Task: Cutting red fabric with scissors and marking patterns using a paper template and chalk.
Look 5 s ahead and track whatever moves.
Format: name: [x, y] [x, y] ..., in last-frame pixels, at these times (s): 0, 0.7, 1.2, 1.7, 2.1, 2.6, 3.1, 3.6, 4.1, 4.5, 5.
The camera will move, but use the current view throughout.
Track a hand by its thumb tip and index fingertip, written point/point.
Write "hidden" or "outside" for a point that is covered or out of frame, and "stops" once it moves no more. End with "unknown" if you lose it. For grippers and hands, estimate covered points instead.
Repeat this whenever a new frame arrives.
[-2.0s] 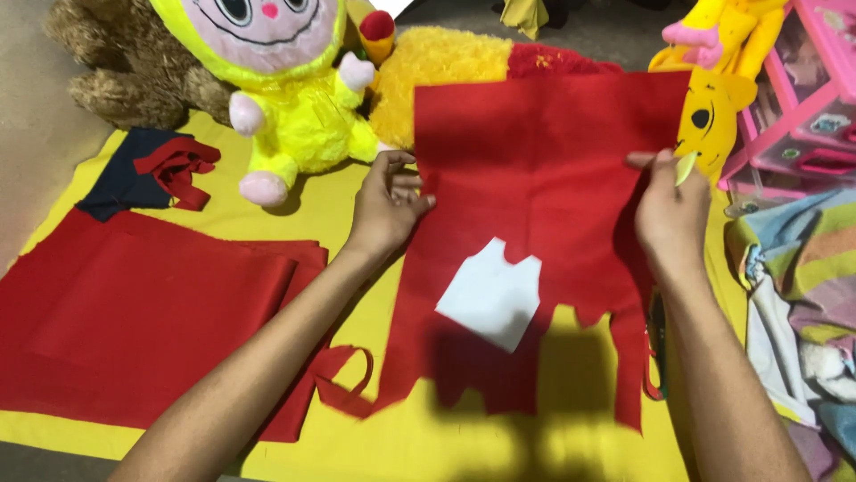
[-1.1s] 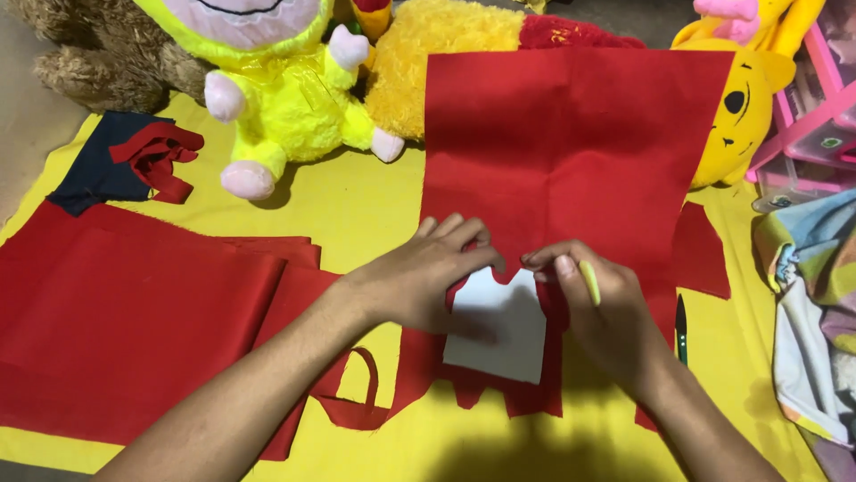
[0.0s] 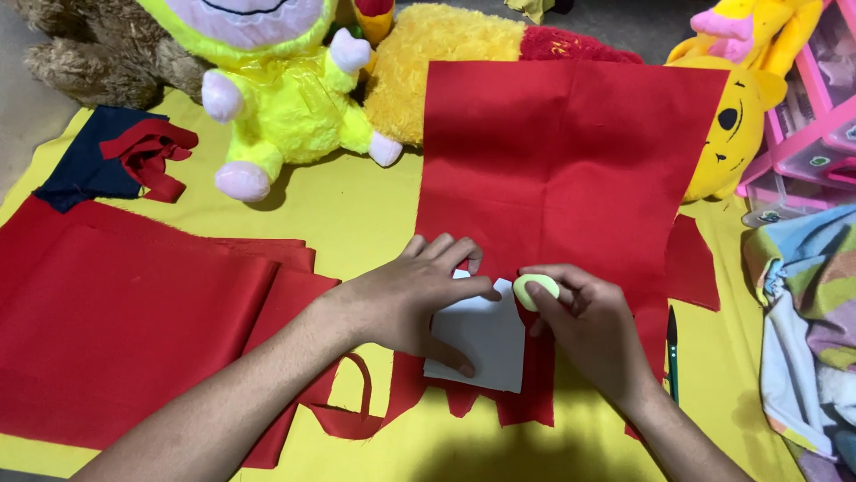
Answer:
right hand: [533, 286]/[519, 269] [527, 283]/[537, 296] [530, 276]/[549, 317] [538, 279]/[552, 316] [540, 279]/[555, 320] [531, 279]/[552, 320] [529, 280]/[547, 312] stops

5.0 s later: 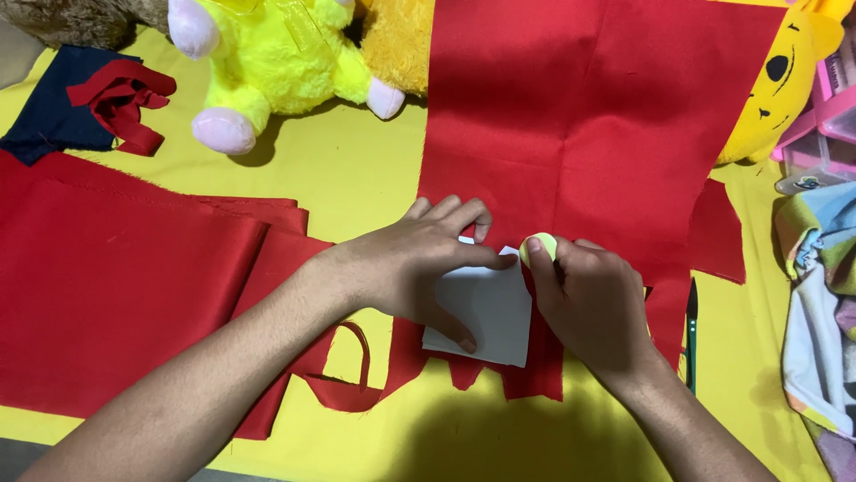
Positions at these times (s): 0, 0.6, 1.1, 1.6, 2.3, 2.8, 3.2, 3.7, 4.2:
round yellow tailor's chalk: [539, 249] [549, 288] [576, 281] [552, 288] [544, 329] [612, 303] [554, 241] [516, 233] [531, 240]
right hand: [537, 247]/[554, 282] [549, 295]/[576, 327] [573, 283]/[567, 303] [553, 287]/[567, 336] [538, 333]/[560, 371] [616, 298]/[585, 302] [544, 258]/[549, 241] [510, 245]/[510, 241] [526, 251]/[534, 253]

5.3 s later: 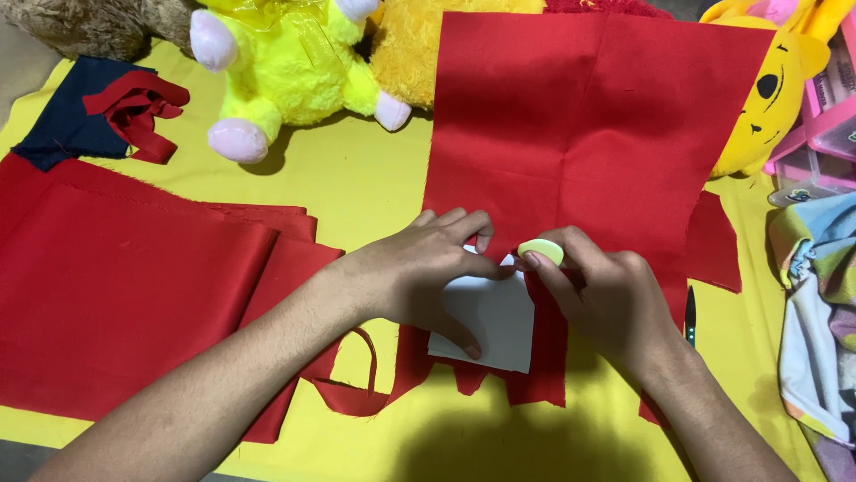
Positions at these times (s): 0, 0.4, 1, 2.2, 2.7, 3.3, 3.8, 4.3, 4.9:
round yellow tailor's chalk: [540, 253] [542, 253] [543, 253] [493, 236] [493, 236] [491, 245] [499, 248] [515, 235] [542, 213]
left hand: [468, 356]/[498, 287] [468, 352]/[490, 290] [463, 352]/[502, 282] [448, 342]/[464, 288] [449, 343]/[460, 288] [459, 348]/[437, 298] stops
right hand: [531, 263]/[542, 247] [533, 262]/[546, 249] [533, 262]/[547, 250] [493, 235]/[498, 272] [487, 236]/[496, 275] [490, 245]/[504, 279] [494, 255]/[518, 284] [505, 241]/[526, 275] [542, 208]/[530, 241]

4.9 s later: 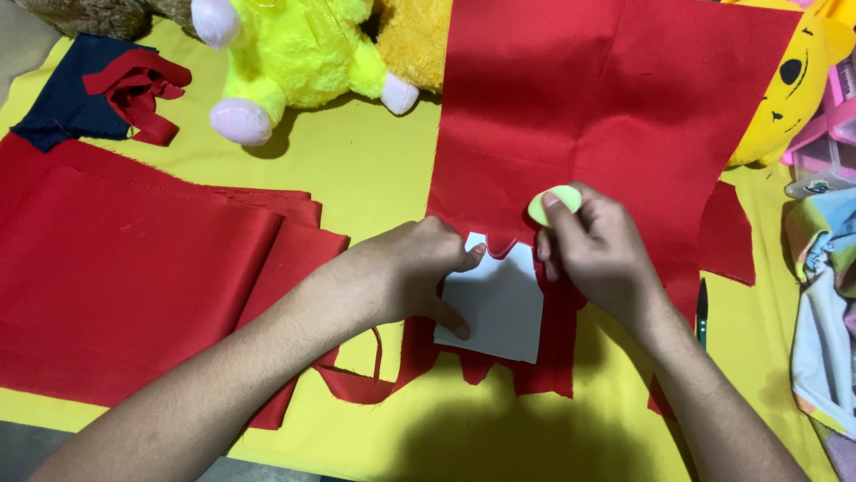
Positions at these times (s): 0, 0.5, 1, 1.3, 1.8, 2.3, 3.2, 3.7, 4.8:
round yellow tailor's chalk: [555, 204] [530, 225] [563, 214] [499, 215] [472, 212] [501, 208] [494, 211] [498, 212] [476, 231]
left hand: [464, 342]/[450, 286] [464, 342]/[448, 286] [451, 336]/[452, 287] [459, 339]/[444, 286] [462, 336]/[443, 282] [466, 337]/[453, 281] [460, 280]/[481, 233] [457, 282]/[482, 229] [457, 279]/[483, 223]
right hand: [555, 198]/[542, 232] [530, 235]/[530, 246] [555, 227]/[568, 237] [499, 224]/[494, 213] [472, 215]/[458, 212] [504, 212]/[500, 215] [494, 212]/[491, 217] [494, 216]/[492, 212] [497, 232]/[480, 226]

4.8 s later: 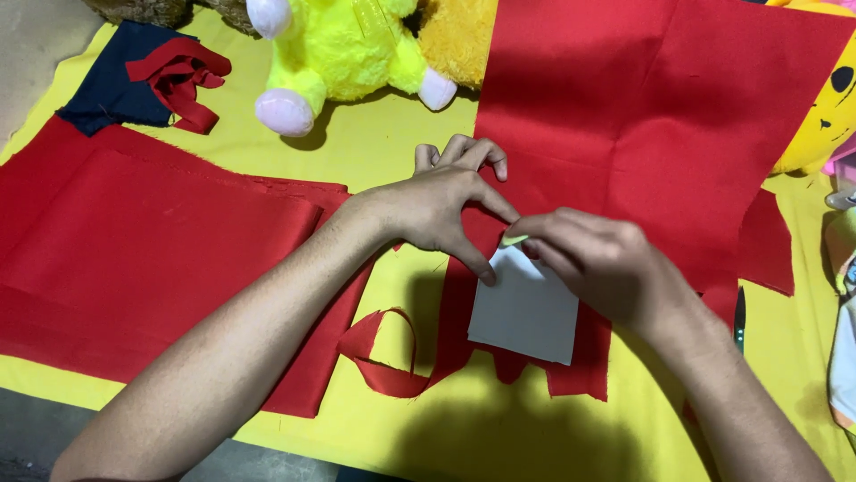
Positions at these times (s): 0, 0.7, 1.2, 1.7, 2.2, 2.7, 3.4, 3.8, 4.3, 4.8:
round yellow tailor's chalk: [515, 238] [522, 224] [507, 237] [507, 241] [496, 255] [499, 254] [611, 162] [554, 298] [545, 318] [544, 314]
left hand: [491, 286]/[520, 230] [487, 289]/[508, 238] [491, 288]/[494, 243] [489, 290]/[498, 241] [488, 292]/[506, 239] [477, 304]/[497, 248] [477, 298]/[517, 233] [479, 301]/[529, 209] [476, 302]/[527, 218] [479, 299]/[524, 218]
right hand: [538, 241]/[521, 234] [525, 241]/[528, 232] [550, 246]/[515, 220] [556, 250]/[516, 226] [538, 269]/[506, 241] [525, 273]/[505, 248] [615, 180]/[617, 168] [576, 310]/[551, 298] [568, 324]/[552, 307] [572, 322]/[551, 302]

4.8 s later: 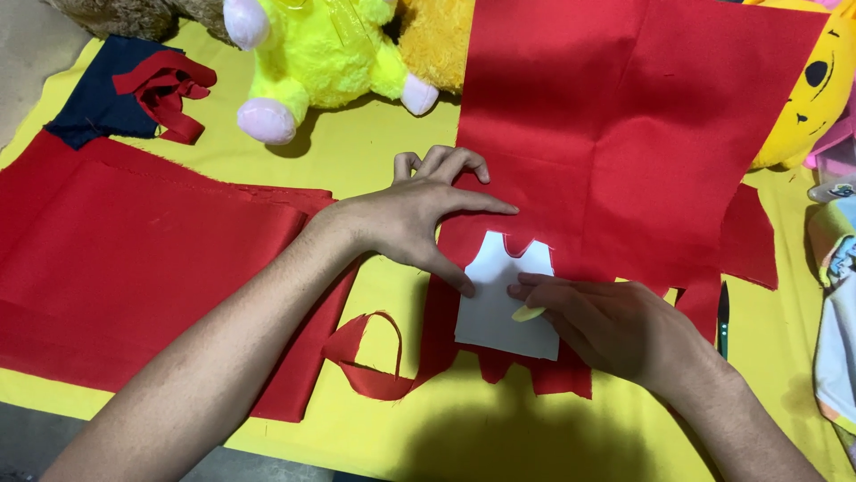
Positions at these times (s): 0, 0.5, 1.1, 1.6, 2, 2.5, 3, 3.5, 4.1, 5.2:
white paper template: [511, 297] [511, 297] [511, 297] [511, 297] [511, 297] [511, 297] [511, 297] [511, 297] [500, 325] [468, 158]
round yellow tailor's chalk: [528, 313] [531, 306] [488, 283] [478, 270] [472, 274] [471, 278] [463, 325] [619, 214] [577, 217] [525, 242]
left hand: [464, 300]/[505, 218] [490, 268]/[516, 195] [484, 265]/[507, 174] [471, 253]/[505, 173] [472, 253]/[507, 176] [468, 254]/[506, 177] [482, 266]/[505, 177] [490, 259]/[510, 195] [456, 383]/[518, 265] [427, 147]/[446, 126]
right hand: [556, 320]/[535, 301] [557, 315]/[533, 295] [506, 288]/[508, 293] [544, 271]/[475, 251] [541, 261]/[475, 255] [539, 261]/[473, 253] [506, 324]/[461, 316] [625, 224]/[620, 214] [589, 230]/[585, 223] [537, 249]/[523, 238]

